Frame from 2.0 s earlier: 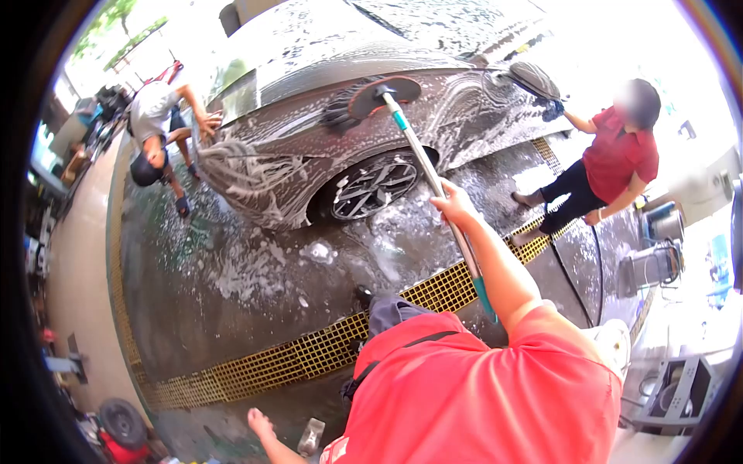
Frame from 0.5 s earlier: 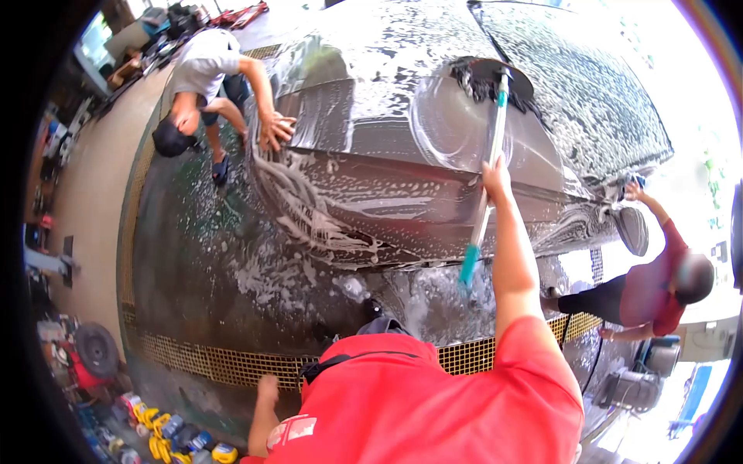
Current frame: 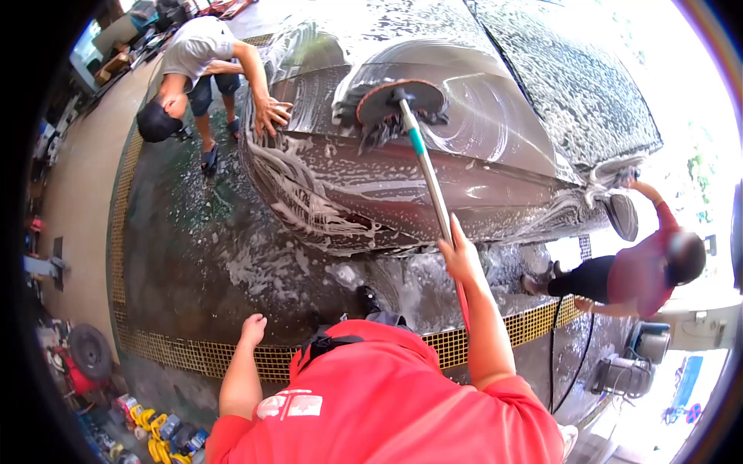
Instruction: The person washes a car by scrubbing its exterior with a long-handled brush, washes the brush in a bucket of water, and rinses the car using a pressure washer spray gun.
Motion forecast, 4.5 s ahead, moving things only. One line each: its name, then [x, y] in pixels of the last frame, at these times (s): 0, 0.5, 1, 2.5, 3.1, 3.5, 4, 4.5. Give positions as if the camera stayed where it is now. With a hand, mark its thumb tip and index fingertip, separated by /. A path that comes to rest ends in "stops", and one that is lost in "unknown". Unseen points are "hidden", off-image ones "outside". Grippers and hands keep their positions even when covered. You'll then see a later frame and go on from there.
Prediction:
long-handled car wash brush with teal grip: [424, 162] [546, 225] [377, 225] [279, 134] [462, 67] [469, 152] [358, 193] [392, 137]
left hand: [265, 317]/[261, 315] [262, 346]/[263, 347] [269, 341]/[269, 340] [215, 332]/[215, 329] [221, 357]/[223, 359] [196, 306]/[198, 307] [191, 276]/[194, 278] [206, 283]/[206, 288]
right hand: [442, 243]/[455, 216] [530, 291]/[546, 271] [414, 313]/[419, 280] [297, 186]/[304, 160] [452, 72]/[457, 71] [438, 200]/[465, 190] [319, 274]/[354, 252] [355, 218]/[364, 205]

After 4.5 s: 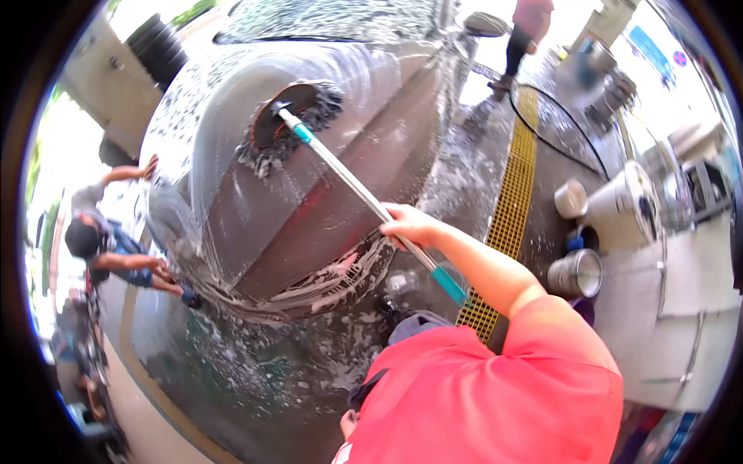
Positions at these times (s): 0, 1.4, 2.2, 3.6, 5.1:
long-handled car wash brush with teal grip: [334, 164] [489, 73] [463, 26] outside [535, 6]
left hand: [353, 409]/[357, 412] [498, 81]/[497, 88] [491, 46]/[473, 43] outside [520, 13]/[517, 12]
right hand: [386, 233]/[377, 221] [549, 163]/[551, 173] [543, 72]/[527, 63] outside [578, 24]/[570, 20]

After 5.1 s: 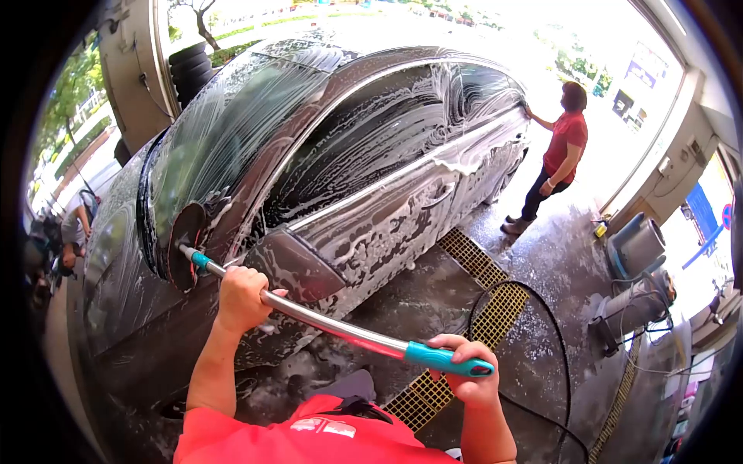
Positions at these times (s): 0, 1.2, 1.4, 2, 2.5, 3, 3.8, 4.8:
long-handled car wash brush with teal grip: [279, 303] [389, 31] [299, 38] [371, 8] [379, 10] [442, 21] [504, 75] [496, 44]
left hand: [287, 292]/[260, 296] [440, 250]/[428, 247] [402, 353]/[400, 363] [388, 320]/[391, 329] [392, 316]/[392, 325] [414, 292]/[407, 299] [459, 73]/[459, 58] [511, 60]/[510, 51]
right hand: [472, 390]/[458, 356] [406, 53]/[412, 50] [302, 49]/[304, 45] outside [392, 9]/[391, 10] [539, 42]/[532, 39] [557, 114]/[552, 109] [576, 92]/[572, 90]

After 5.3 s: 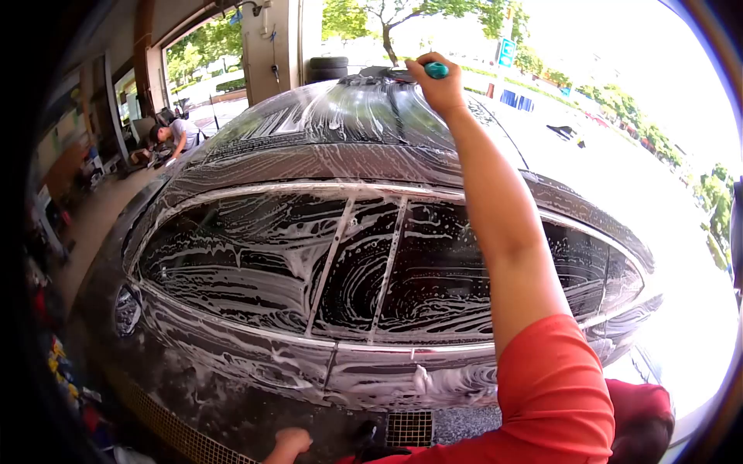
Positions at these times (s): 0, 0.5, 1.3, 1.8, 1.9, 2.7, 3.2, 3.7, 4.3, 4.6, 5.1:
long-handled car wash brush with teal grip: [401, 74] [503, 118] [628, 213] [572, 134] [602, 154] [685, 269] [643, 193] [678, 221] [697, 264] [688, 258] [672, 255]

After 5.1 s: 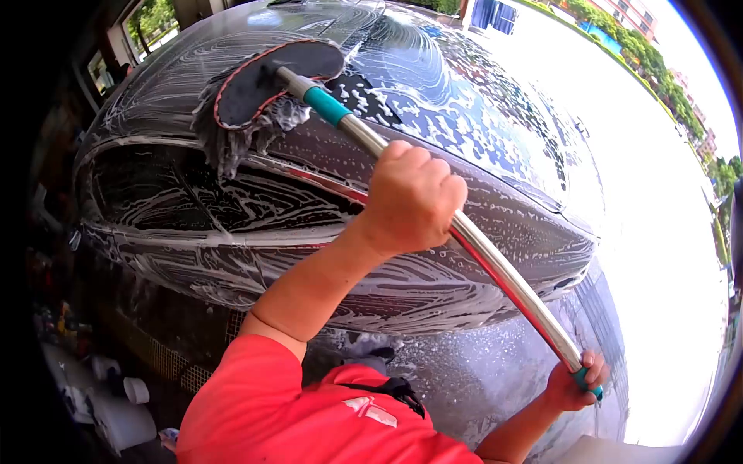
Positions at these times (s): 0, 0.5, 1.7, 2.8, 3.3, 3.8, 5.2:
long-handled car wash brush with teal grip: [369, 139] [595, 256] [627, 188] [636, 205] [626, 265] [631, 258] [612, 115]
left hand: [457, 195]/[434, 206] [608, 312]/[605, 308] [620, 223]/[621, 215] [625, 237]/[626, 234] [631, 300]/[631, 300] [646, 280]/[646, 282] [619, 129]/[617, 128]
right hand: [589, 411]/[590, 390] [628, 455]/[627, 443] [652, 298]/[649, 290] [652, 312]/[650, 303] [648, 375]/[644, 366] [669, 325]/[665, 319] [659, 154]/[654, 149]

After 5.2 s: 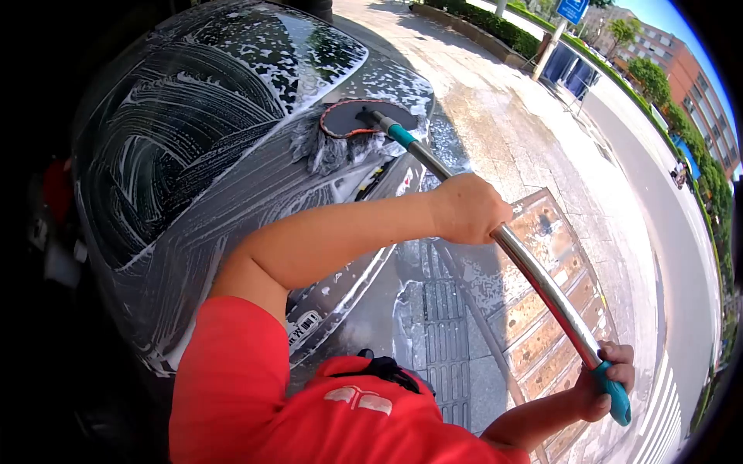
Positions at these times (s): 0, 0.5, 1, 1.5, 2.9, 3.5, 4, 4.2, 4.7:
long-handled car wash brush with teal grip: [432, 162] [424, 91] [468, 92] [461, 65] [355, 14] [341, 30] outside outside [299, 3]
left hand: [491, 229]/[479, 220] [412, 116]/[404, 106] [496, 114]/[495, 112] [492, 76]/[491, 75] [443, 141]/[439, 150] [449, 135]/[452, 139] [451, 129]/[456, 131] [428, 120]/[430, 122] [417, 118]/[422, 120]
right hand: [600, 406]/[608, 369] [515, 188]/[508, 169] [564, 148]/[553, 143] [548, 97]/[538, 91] [375, 26]/[370, 23] [395, 27]/[392, 25] outside [329, 4]/outside outside

